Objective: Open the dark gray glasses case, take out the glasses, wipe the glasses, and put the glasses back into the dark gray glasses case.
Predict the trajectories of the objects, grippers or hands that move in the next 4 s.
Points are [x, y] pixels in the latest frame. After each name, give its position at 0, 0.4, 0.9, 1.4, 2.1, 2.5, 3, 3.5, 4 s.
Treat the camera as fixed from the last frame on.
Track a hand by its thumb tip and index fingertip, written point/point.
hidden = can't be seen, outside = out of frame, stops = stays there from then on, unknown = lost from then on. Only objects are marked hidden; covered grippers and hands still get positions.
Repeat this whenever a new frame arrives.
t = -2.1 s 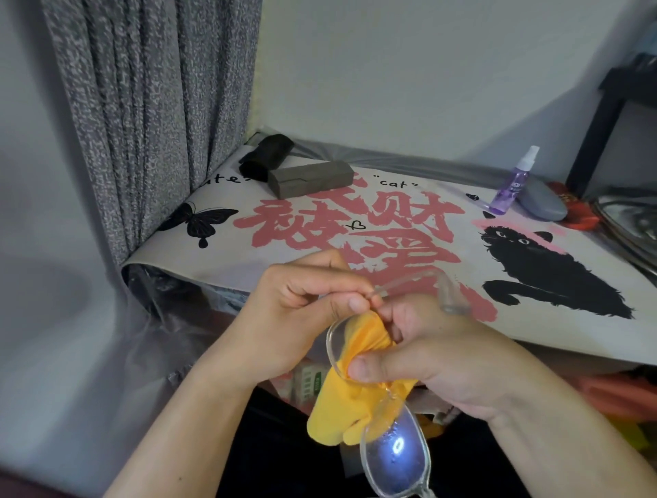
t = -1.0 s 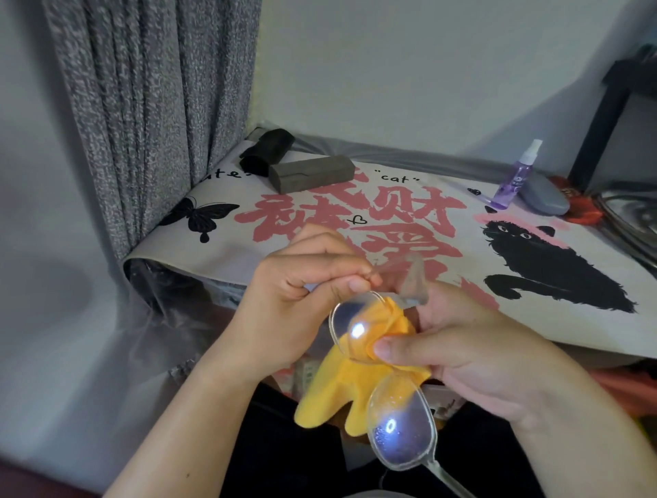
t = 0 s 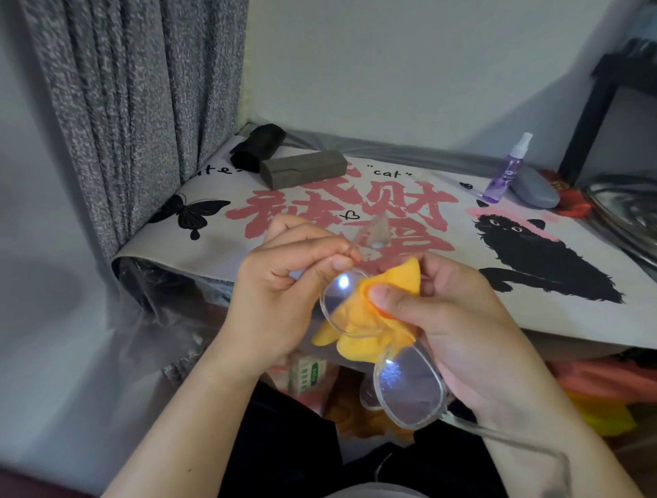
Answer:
clear-framed glasses: [390, 337] [388, 326] [392, 335] [386, 334] [382, 357] [380, 360] [381, 369] [382, 379] [385, 362]
yellow cleaning cloth: [375, 313] [432, 288] [452, 273] [349, 302] [338, 334] [338, 338] [346, 349] [342, 364] [348, 342]
left hand: [347, 247]/[360, 244] [336, 247]/[351, 244] [338, 253]/[358, 260] [336, 250]/[350, 257] [358, 266]/[366, 272] [358, 268]/[367, 274] unknown
right hand: [368, 295]/[376, 282] [436, 269]/[452, 241] [456, 227]/[450, 247] [364, 242]/[373, 242] [355, 349]/[323, 343] [341, 330]/[326, 331] [363, 340]/[347, 320] [361, 355]/[333, 318] [326, 337]/[319, 293]

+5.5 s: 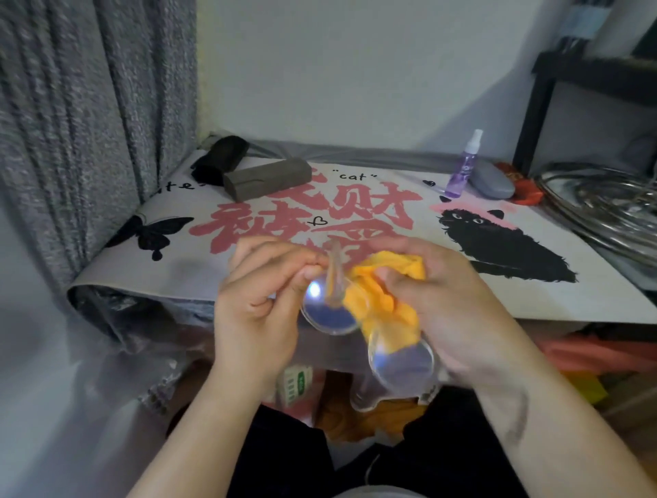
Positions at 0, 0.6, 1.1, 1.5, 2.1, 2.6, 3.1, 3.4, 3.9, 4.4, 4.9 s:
clear-framed glasses: [368, 324] [352, 338] [334, 334] [332, 329] [341, 344] [340, 334] [330, 297] [333, 299] [332, 300] [322, 312] [330, 320]
yellow cleaning cloth: [385, 298] [359, 330] [332, 321] [325, 327] [330, 351] [350, 340] [411, 291] [397, 253] [362, 279] [334, 337] [344, 365]
left hand: [312, 258]/[326, 263] [301, 253]/[315, 265] [292, 246]/[303, 252] [290, 242]/[300, 244] [304, 254]/[312, 256] [302, 253]/[311, 255] [256, 238]/[265, 238] [259, 240]/[267, 238] [257, 235]/[264, 232] [254, 234]/[261, 241] [266, 240]/[274, 250]
right hand: [373, 273]/[368, 246] [351, 332]/[314, 298] [312, 350]/[300, 308] [286, 332]/[285, 251] [328, 369]/[297, 295] [339, 332]/[309, 306] [395, 244]/[389, 262] [408, 249]/[384, 204] [373, 251]/[360, 260] [343, 346]/[343, 310] [319, 345]/[327, 356]

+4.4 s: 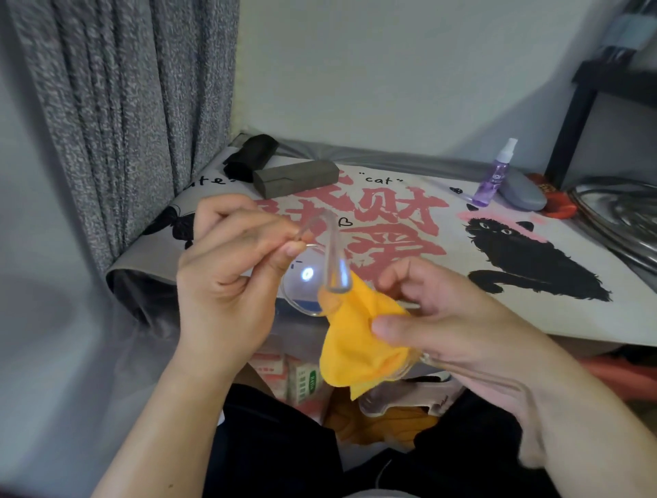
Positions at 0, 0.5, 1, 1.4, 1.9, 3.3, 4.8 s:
clear-framed glasses: [354, 311] [360, 319] [358, 320] [357, 321] [361, 328] [368, 324] [368, 313]
yellow cleaning cloth: [361, 337] [370, 365] [376, 366] [371, 374] [378, 403] [385, 376] [392, 344]
left hand: [293, 230]/[300, 238] [301, 237]/[310, 247] [311, 241]/[323, 241] [312, 243]/[319, 247] [319, 247]/[327, 248] [325, 250]/[339, 248] [322, 249]/[331, 252]
right hand: [371, 346]/[371, 311] [347, 343]/[353, 355] [373, 372]/[347, 319] [356, 372]/[359, 362] [367, 402]/[359, 399] [369, 364]/[371, 378] [382, 326]/[365, 318]

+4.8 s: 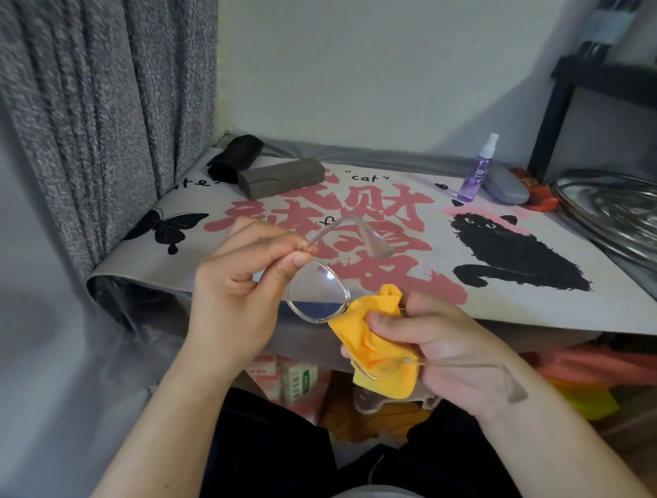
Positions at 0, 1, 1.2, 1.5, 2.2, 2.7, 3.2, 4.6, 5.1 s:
clear-framed glasses: [351, 311] [348, 321] [344, 329] [344, 324] [353, 320] [352, 295] [340, 292] [342, 314] [340, 318]
yellow cleaning cloth: [378, 341] [375, 388] [362, 397] [359, 394] [358, 378] [413, 285] [365, 311] [365, 370] [355, 379]
left hand: [303, 249]/[312, 252] [305, 250]/[313, 249] [307, 256]/[316, 255] [303, 250]/[311, 250] [309, 249]/[318, 250] [288, 240]/[295, 237] [281, 238]/[288, 234] [297, 248]/[304, 250] [295, 249]/[300, 255]
right hand: [366, 324]/[351, 316] [352, 371]/[344, 362] [368, 397]/[342, 378] [340, 393]/[331, 385] [352, 372]/[354, 361] [427, 277]/[412, 243] [409, 269]/[360, 292] [372, 376]/[355, 368] [367, 393]/[336, 369]

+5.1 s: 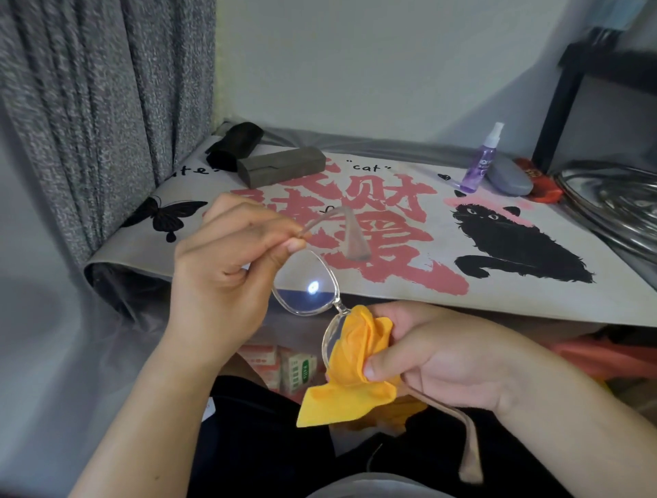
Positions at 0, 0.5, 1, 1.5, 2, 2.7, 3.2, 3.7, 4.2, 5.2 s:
clear-framed glasses: [340, 307] [334, 300] [339, 309] [343, 288] [312, 241] [321, 236] [374, 290] [345, 278] [330, 269] [331, 281]
yellow cleaning cloth: [354, 368] [353, 356] [347, 364] [372, 310] [457, 250] [412, 272] [338, 268] [365, 279] [369, 273] [355, 333]
left hand: [295, 236]/[300, 243] [288, 228]/[296, 231] [304, 236]/[313, 238] [289, 227]/[298, 224] [221, 215]/[236, 222] [223, 224]/[237, 220] [298, 231]/[309, 240] [256, 224]/[273, 235] [253, 212]/[263, 224] [267, 219]/[276, 224]
right hand: [366, 381]/[335, 358] [345, 366]/[334, 346] [339, 378]/[332, 342] [356, 300]/[361, 288] [458, 233]/[458, 229] [437, 245]/[406, 246] [311, 253]/[306, 237] [364, 280]/[353, 262] [370, 259]/[337, 256] [353, 351]/[353, 324]

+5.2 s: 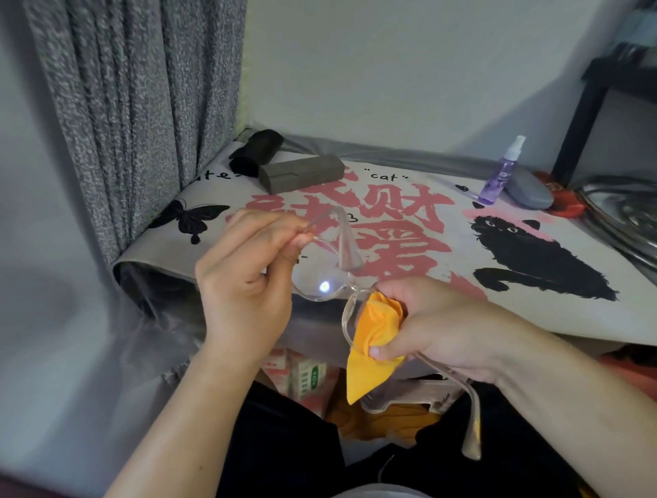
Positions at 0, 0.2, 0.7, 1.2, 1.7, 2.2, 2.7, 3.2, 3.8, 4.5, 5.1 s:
clear-framed glasses: [355, 289] [364, 293] [352, 263] [383, 327] [381, 323] [350, 257] [352, 254] [366, 247] [389, 179] [391, 201] [391, 201]
yellow cleaning cloth: [373, 341] [374, 327] [397, 258] [363, 314] [351, 293] [472, 230] [512, 228] [512, 228] [512, 228] [482, 237] [395, 88]
left hand: [295, 225]/[302, 230] [300, 226]/[311, 230] [274, 219]/[285, 223] [334, 250]/[343, 256] [332, 249]/[342, 256] [285, 224]/[291, 221] [287, 231]/[294, 227] [301, 230]/[299, 202] [344, 182]/[352, 173] [343, 207]/[351, 205] [393, 89]/[386, 84]
right hand: [373, 359]/[373, 332] [352, 348]/[354, 322] [385, 252]/[382, 246] [358, 328]/[331, 301] [321, 305]/[311, 212] [475, 215]/[475, 199] [469, 218]/[454, 215] [424, 218]/[423, 201] [425, 185]/[407, 179] [465, 231]/[467, 227] [401, 46]/[399, 47]

